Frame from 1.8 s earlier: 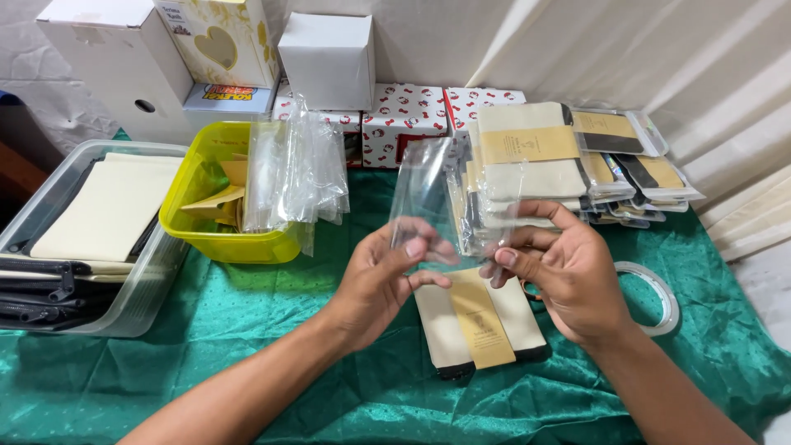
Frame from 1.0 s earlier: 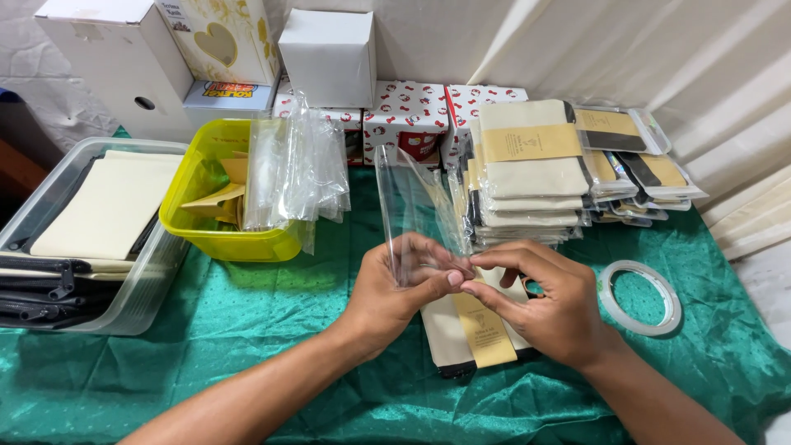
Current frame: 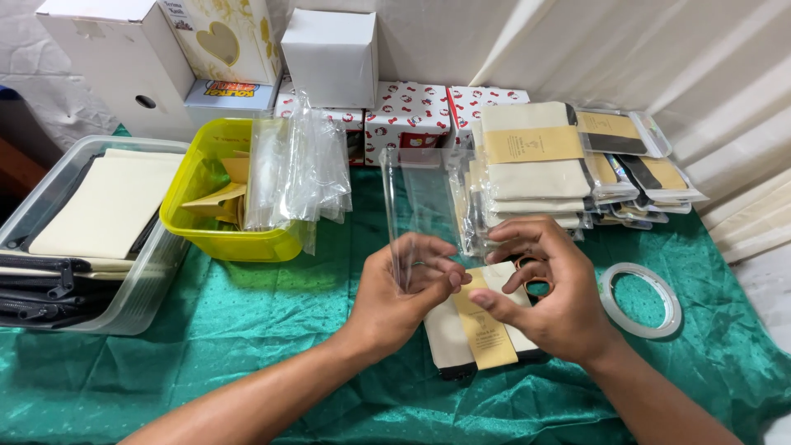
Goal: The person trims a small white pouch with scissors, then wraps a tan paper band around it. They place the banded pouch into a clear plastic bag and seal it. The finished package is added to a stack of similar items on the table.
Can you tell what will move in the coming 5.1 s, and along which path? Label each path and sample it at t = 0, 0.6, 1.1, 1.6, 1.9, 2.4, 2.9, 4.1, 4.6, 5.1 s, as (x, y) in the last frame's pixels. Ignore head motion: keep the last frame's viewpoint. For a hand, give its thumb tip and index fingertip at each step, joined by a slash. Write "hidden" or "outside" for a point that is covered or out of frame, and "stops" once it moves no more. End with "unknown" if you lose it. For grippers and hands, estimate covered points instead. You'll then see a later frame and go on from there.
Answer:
clear plastic bag: (433, 216) (469, 242) (424, 229) (436, 245) (412, 219) (419, 222) (455, 244) (432, 345) (399, 357) (398, 370)
left hand: (462, 278)/(453, 253) (472, 302)/(458, 240) (457, 264)/(452, 263) (464, 291)/(455, 291) (437, 254)/(429, 257) (439, 256)/(432, 258) (457, 276)/(443, 280) (439, 281)/(438, 278) (429, 289)/(428, 301) (427, 289)/(425, 295)
right hand: (475, 294)/(497, 237) (511, 242)/(510, 243) (501, 259)/(489, 237) (480, 268)/(482, 258) (506, 236)/(502, 244) (509, 242)/(508, 248) (497, 253)/(501, 251) (493, 263)/(483, 252) (469, 306)/(467, 250) (496, 257)/(483, 250)

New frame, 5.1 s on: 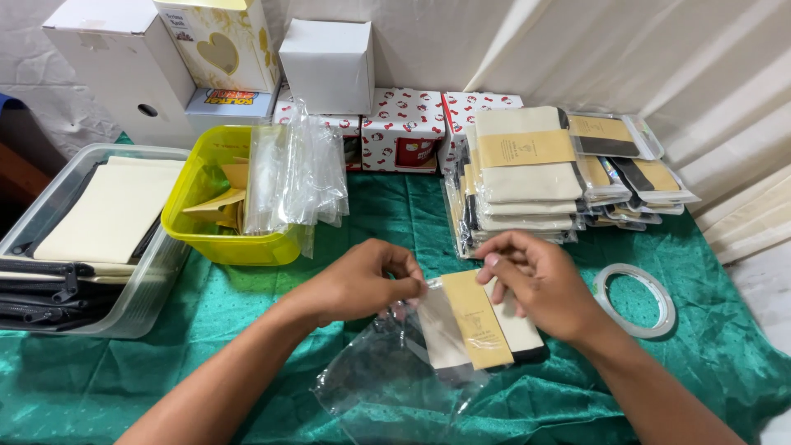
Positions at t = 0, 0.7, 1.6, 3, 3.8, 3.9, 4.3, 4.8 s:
clear plastic bag: (395, 371) (372, 377) (383, 365) (384, 377) (387, 371) (392, 368) (385, 359) (386, 361)
white zip pouch with tan paper band: (478, 321) (473, 315) (466, 306) (467, 325) (514, 244) (516, 241) (510, 260) (483, 278)
left hand: (424, 291)/(422, 297) (425, 297)/(421, 314) (429, 247)/(419, 253) (440, 297)/(439, 297) (409, 287)/(411, 277) (416, 272)/(406, 281) (406, 256)/(398, 263) (412, 259)/(412, 265)
right hand: (492, 259)/(479, 252) (483, 313)/(504, 265) (467, 310)/(473, 286) (472, 329)/(454, 265) (509, 239)/(526, 206) (524, 239)/(531, 199) (523, 256)/(529, 230) (490, 276)/(490, 248)

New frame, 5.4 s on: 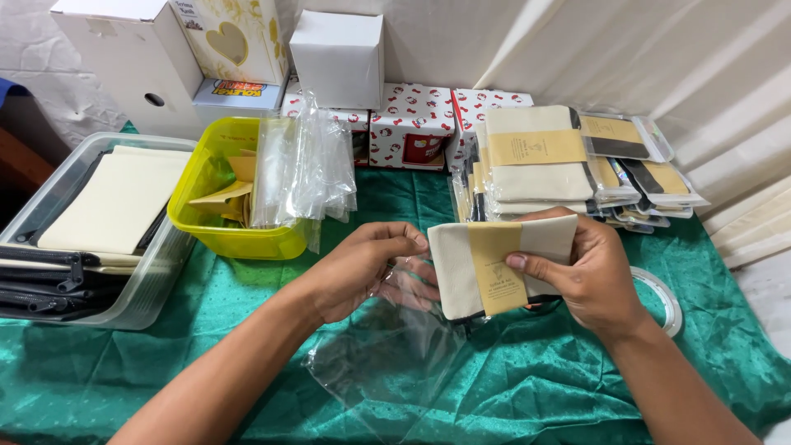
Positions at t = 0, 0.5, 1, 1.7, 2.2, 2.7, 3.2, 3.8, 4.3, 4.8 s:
clear plastic bag: (389, 352) (389, 359) (394, 382) (395, 388) (394, 379) (399, 383) (402, 386) (406, 385) (409, 373) (417, 231)
white zip pouch with tan paper band: (501, 267) (507, 297) (501, 316) (499, 329) (511, 325) (506, 332) (505, 334) (510, 338) (513, 312) (526, 271)
left hand: (430, 245)/(437, 259) (431, 257)/(419, 270) (443, 281)/(439, 293) (445, 285)/(436, 296) (448, 285)/(432, 302) (454, 287)/(437, 303) (455, 292)/(445, 303) (463, 288)/(448, 301) (450, 264)/(438, 278) (369, 195)/(363, 194)
right hand: (507, 261)/(515, 228) (510, 291)/(506, 264) (503, 306)/(494, 282) (503, 316)/(490, 288) (509, 312)/(500, 290) (503, 318)/(493, 298) (504, 322)/(489, 296) (508, 325)/(498, 300) (516, 301)/(508, 275) (537, 263)/(522, 218)

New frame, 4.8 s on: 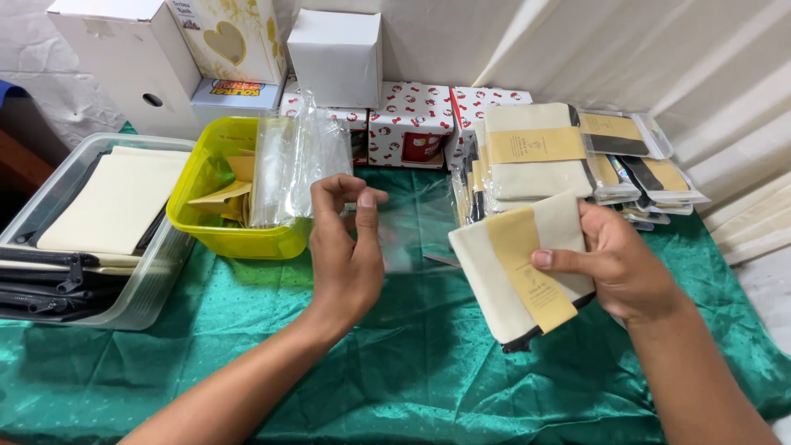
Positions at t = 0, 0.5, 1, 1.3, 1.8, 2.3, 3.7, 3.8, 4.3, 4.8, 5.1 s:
clear plastic bag: (414, 229) (435, 322) (437, 330) (437, 330) (437, 330) (437, 330) (437, 330) (437, 330) (437, 330) (432, 325) (443, 309)
white zip pouch with tan paper band: (524, 268) (515, 261) (513, 252) (492, 267) (451, 243) (466, 261) (482, 252) (482, 252) (515, 219) (512, 222) (520, 219)
left hand: (366, 193)/(360, 192) (424, 242)/(417, 286) (439, 299)/(475, 226) (497, 323)/(494, 299) (424, 229)/(420, 221) (438, 230)/(439, 234) (456, 259)/(450, 251) (454, 256)/(451, 250) (362, 282)/(358, 294) (406, 293)/(380, 285) (432, 253)/(432, 254)
right hand: (535, 260)/(520, 215) (530, 249)/(518, 212) (523, 245)/(516, 208) (502, 263)/(491, 230) (550, 220)/(511, 231) (476, 301)/(484, 222) (486, 294)/(486, 263) (485, 295)/(485, 265) (510, 250)/(515, 223) (507, 256)/(521, 211) (516, 253)/(539, 202)

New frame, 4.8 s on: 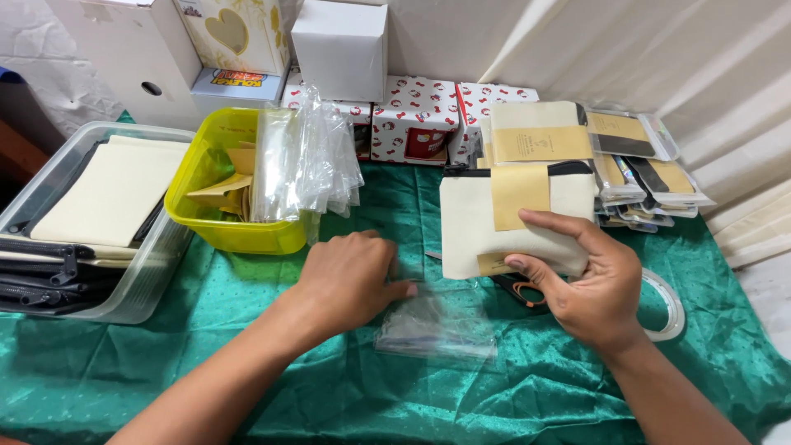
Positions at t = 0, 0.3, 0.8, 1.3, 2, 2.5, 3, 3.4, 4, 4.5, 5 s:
clear plastic bag: (436, 324) (449, 309) (443, 301) (435, 308) (440, 328) (439, 312) (438, 325) (436, 324) (431, 330) (432, 320) (449, 305)
white zip pouch with tan paper band: (518, 220) (527, 217) (535, 212) (530, 222) (518, 222) (535, 219) (532, 222) (536, 223) (528, 232) (540, 230) (550, 208)
left hand: (408, 291)/(382, 281) (435, 250)/(436, 252) (430, 231)/(419, 238) (430, 236)/(423, 241) (438, 229)/(432, 233) (435, 227)/(429, 235) (440, 231)/(435, 235) (431, 224)/(427, 235) (437, 236)/(434, 243) (437, 231)/(451, 246) (439, 235)/(457, 232)
right hand: (512, 254)/(527, 209) (521, 252)/(546, 200) (523, 248)/(629, 147) (522, 263)/(568, 187) (519, 258)/(540, 187) (532, 253)/(569, 192) (530, 259)/(554, 208) (538, 255)/(539, 217) (532, 267)/(525, 240) (537, 246)/(531, 230) (539, 237)/(542, 211)

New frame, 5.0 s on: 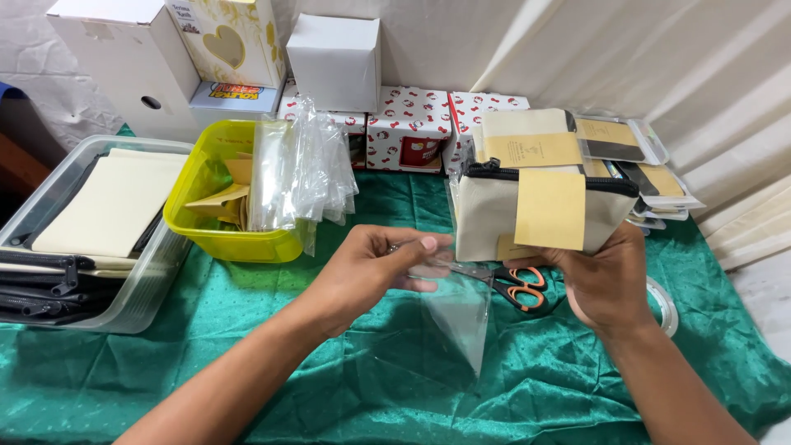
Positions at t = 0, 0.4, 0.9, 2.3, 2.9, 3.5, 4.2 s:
clear plastic bag: (445, 309) (442, 309) (430, 334) (425, 346) (414, 336) (412, 320) (414, 323)
white zip pouch with tan paper band: (544, 214) (546, 230) (531, 235) (505, 247) (508, 244) (502, 237) (491, 246)
left hand: (435, 242)/(453, 239) (430, 232)/(456, 233) (440, 244)/(461, 261) (442, 244)/(462, 273) (428, 248)/(446, 263) (422, 230)/(435, 237) (424, 233)/(437, 237)
right hand: (534, 242)/(536, 217) (539, 239)/(544, 224) (524, 254)/(526, 240) (507, 280)/(510, 256) (509, 273)/(508, 251) (510, 267)/(507, 247) (502, 274)/(505, 257)

